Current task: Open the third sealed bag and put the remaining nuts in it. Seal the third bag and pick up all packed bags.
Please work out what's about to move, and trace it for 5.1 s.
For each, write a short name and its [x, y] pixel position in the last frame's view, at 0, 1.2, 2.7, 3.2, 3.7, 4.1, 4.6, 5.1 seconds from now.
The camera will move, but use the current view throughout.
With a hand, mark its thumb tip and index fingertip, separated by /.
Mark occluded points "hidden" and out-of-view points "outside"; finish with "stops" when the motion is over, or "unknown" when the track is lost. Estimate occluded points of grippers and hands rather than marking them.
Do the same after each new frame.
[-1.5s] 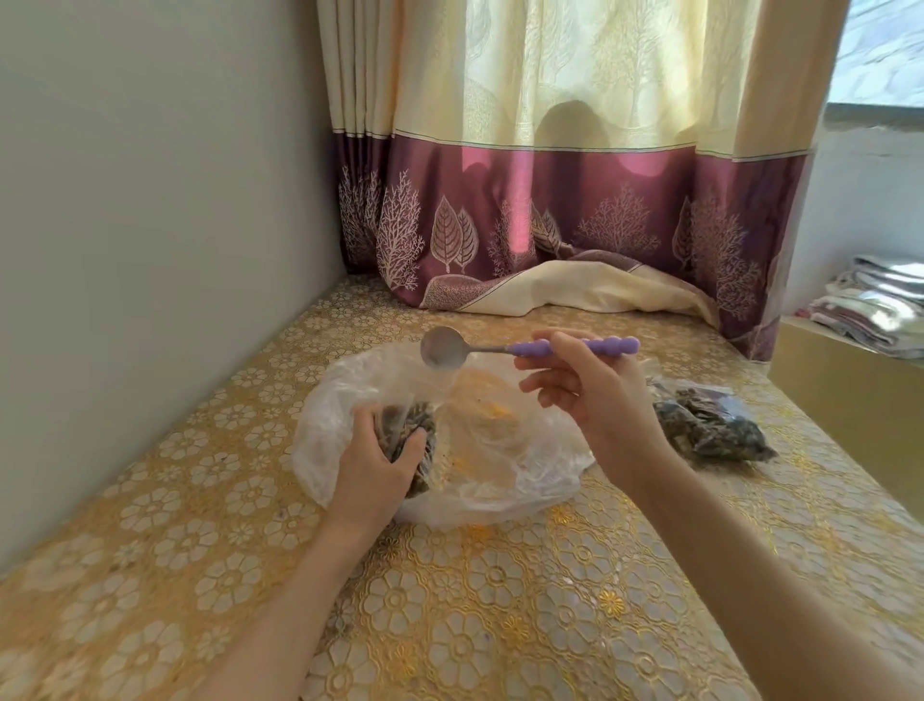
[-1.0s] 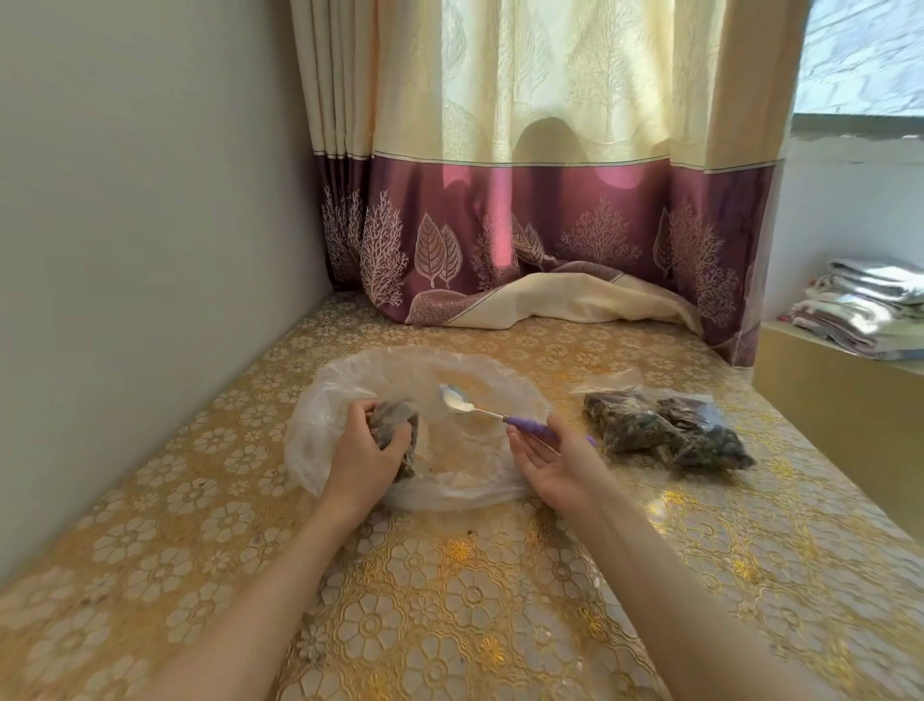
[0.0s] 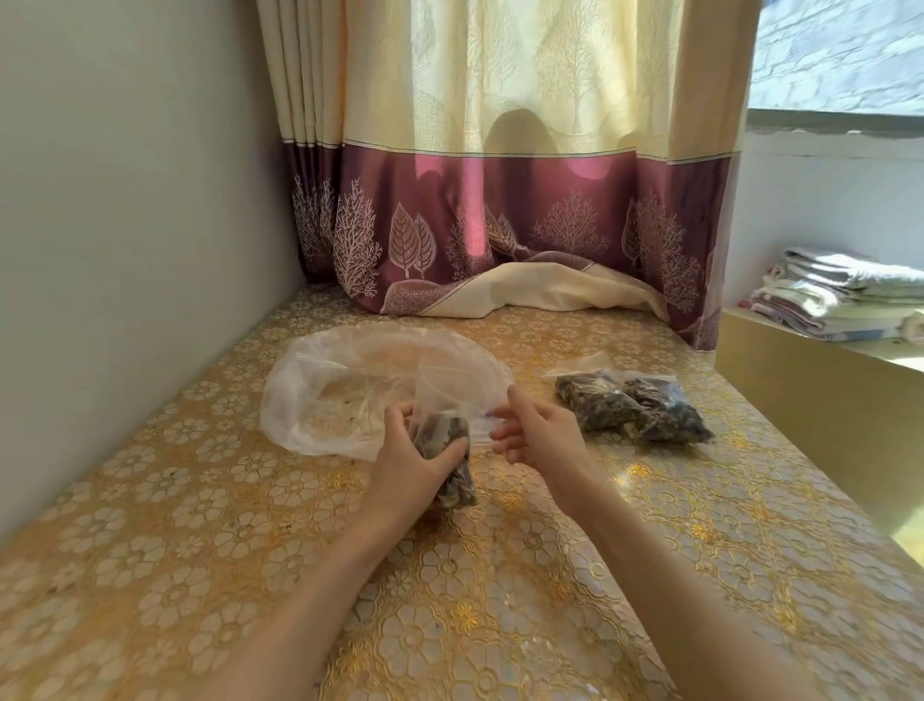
partly filled zip bag of nuts: [445, 445] [488, 467] [494, 475] [488, 469] [504, 464] stops
left hand: [471, 436]/[429, 406] [488, 458]/[484, 423] [467, 422]/[483, 414] [450, 396]/[474, 395] [456, 398]/[480, 401] [462, 401]/[473, 412] [474, 408]/[478, 417] [480, 417]/[491, 416]
right hand: [503, 388]/[486, 415] [504, 417]/[504, 406] [528, 414]/[509, 414] [544, 398]/[522, 403] [549, 395]/[532, 400] [536, 396]/[529, 403] [522, 410]/[517, 407] [518, 412]/[517, 415]

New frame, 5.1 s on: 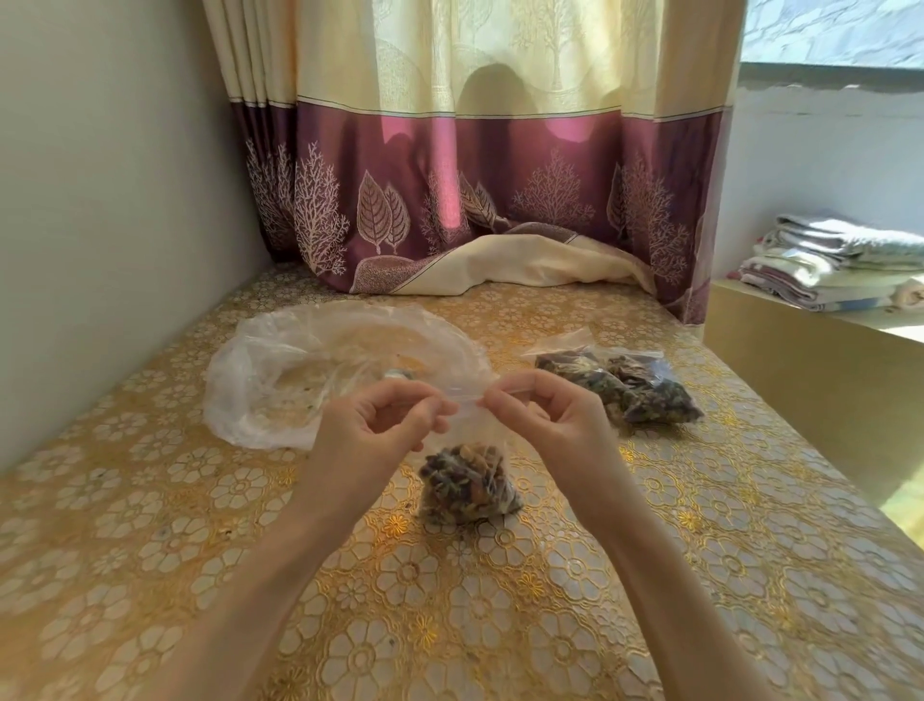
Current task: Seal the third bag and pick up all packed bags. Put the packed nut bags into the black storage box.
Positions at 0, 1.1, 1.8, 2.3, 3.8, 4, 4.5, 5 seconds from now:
partly filled zip bag of nuts: [468, 463] [542, 530] [553, 450] [532, 435] [671, 427] outside hidden hidden
zip bag of greenish mixed nuts: [577, 371] [577, 371] [577, 371] [577, 371] outside hidden hidden hidden
left hand: [439, 403]/[452, 401] [555, 412]/[548, 422] [518, 358]/[494, 374] [540, 424]/[534, 393] [692, 385]/[672, 449] outside unknown
right hand: [483, 396]/[480, 399] [538, 396]/[536, 402] [591, 336]/[583, 351] [588, 337]/[563, 354] outside unknown

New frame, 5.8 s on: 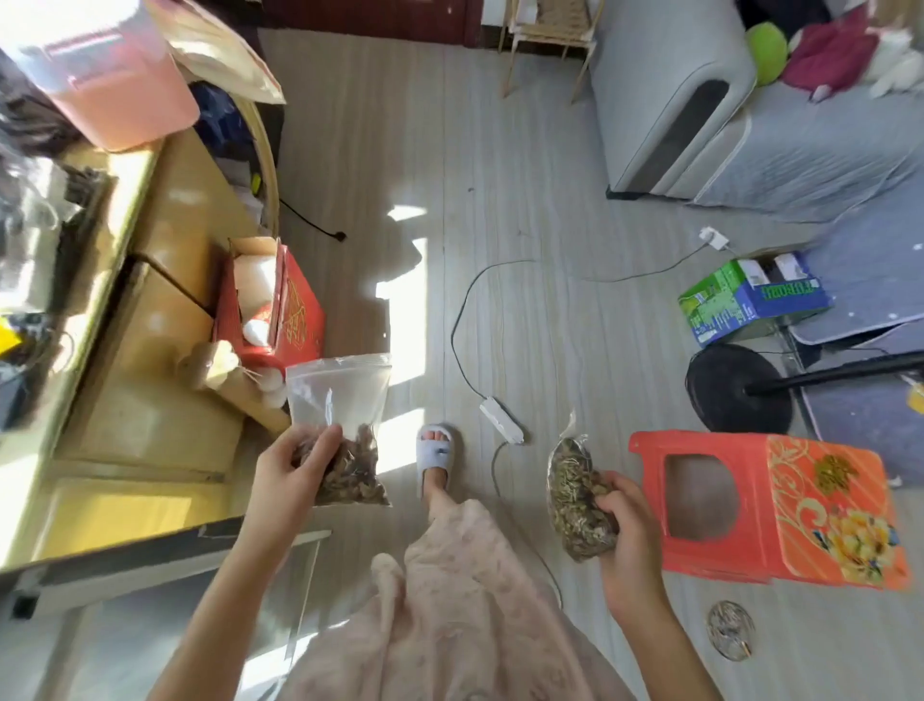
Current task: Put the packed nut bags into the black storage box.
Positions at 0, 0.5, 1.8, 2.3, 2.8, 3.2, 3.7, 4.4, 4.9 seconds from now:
partly filled zip bag of nuts: [341, 439] [329, 256] outside outside outside outside outside stops
zip bag of greenish mixed nuts: [577, 496] [533, 258] outside outside outside outside outside stops
left hand: [337, 427]/[338, 453] [325, 253]/[327, 267] outside outside outside outside outside outside outside
right hand: [595, 500]/[589, 478] [545, 247]/[539, 229] outside outside outside outside outside outside outside

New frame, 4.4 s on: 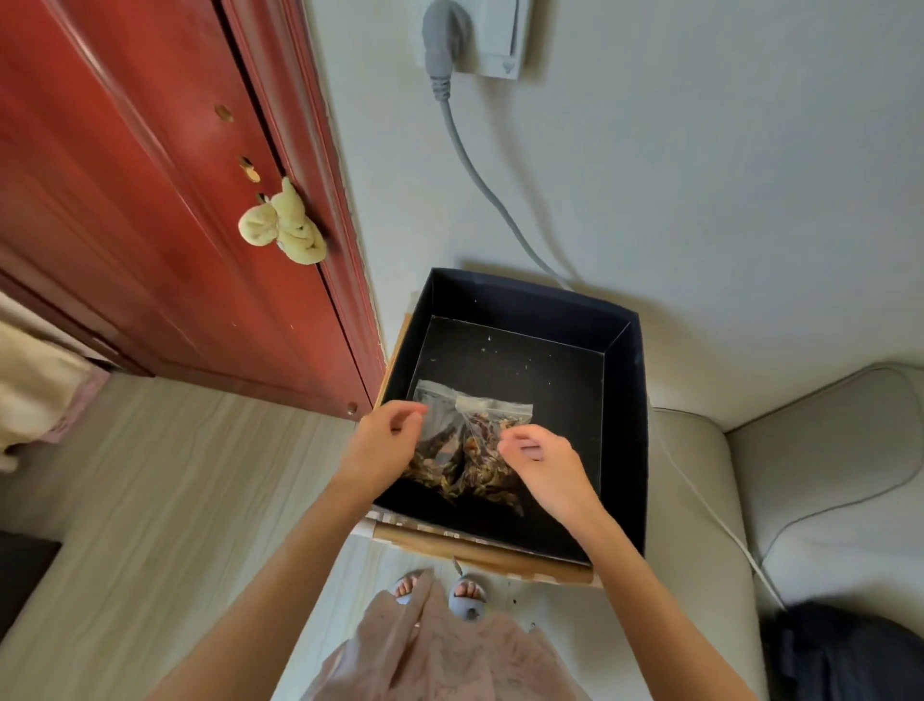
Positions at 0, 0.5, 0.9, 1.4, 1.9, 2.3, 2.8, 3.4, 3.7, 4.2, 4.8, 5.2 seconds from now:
left hand: [416, 413]/[426, 402] outside outside outside outside unknown
right hand: [499, 441]/[496, 431] [484, 466]/[468, 463] [375, 669]/[363, 683] outside outside unknown

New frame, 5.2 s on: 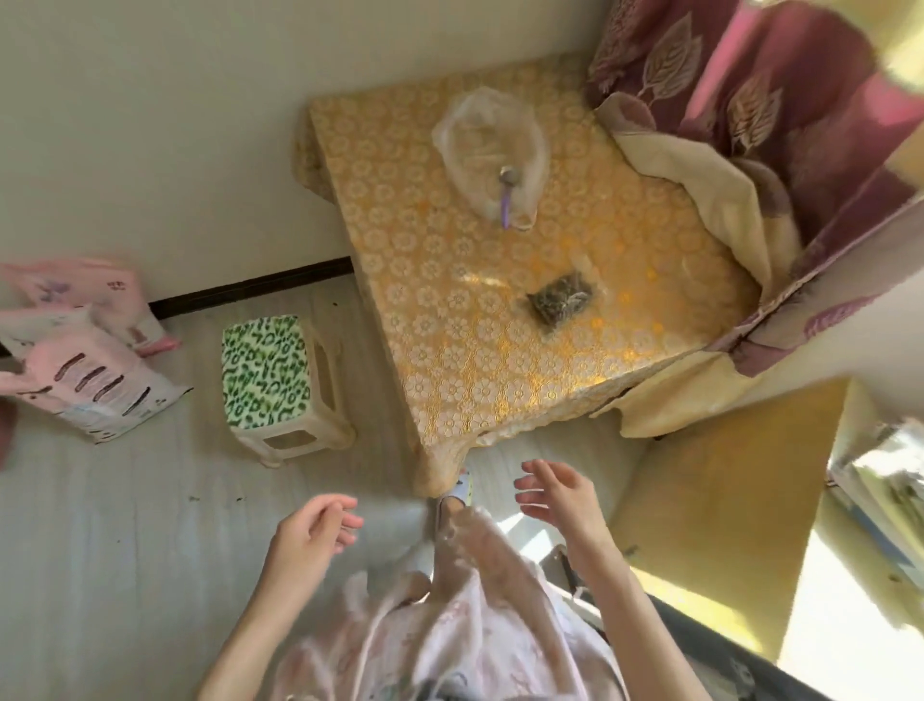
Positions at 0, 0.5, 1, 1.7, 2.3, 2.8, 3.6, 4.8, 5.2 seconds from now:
zip bag of dark mixed nuts: [562, 298] [562, 298] [566, 284] [552, 424] outside outside outside hidden hidden
left hand: [333, 506]/[355, 507] [374, 328]/[392, 326] [366, 299]/[383, 299] [412, 301]/[421, 306] [466, 526]/[455, 549] outside outside unknown
right hand: [533, 463]/[518, 470] [563, 278]/[566, 308] [542, 291]/[590, 299] [539, 433]/[546, 421] outside outside outside unknown

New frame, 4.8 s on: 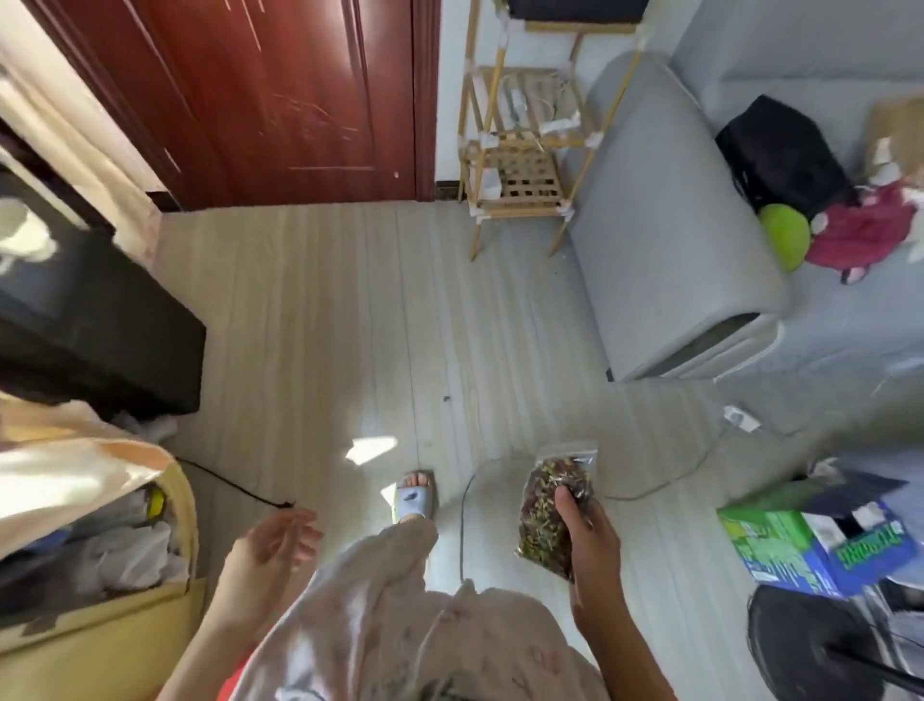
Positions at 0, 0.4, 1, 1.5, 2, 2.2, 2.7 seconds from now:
zip bag of dark mixed nuts: [554, 510] [553, 328] [616, 134] [628, 21] outside outside outside
left hand: [291, 525]/[313, 528] [369, 263]/[387, 265] [447, 144]/[464, 141] [484, 56]/[498, 54] outside outside outside
right hand: [551, 494]/[554, 490] [550, 305]/[556, 314] [617, 112]/[616, 130] [628, 4]/[627, 18] outside outside outside

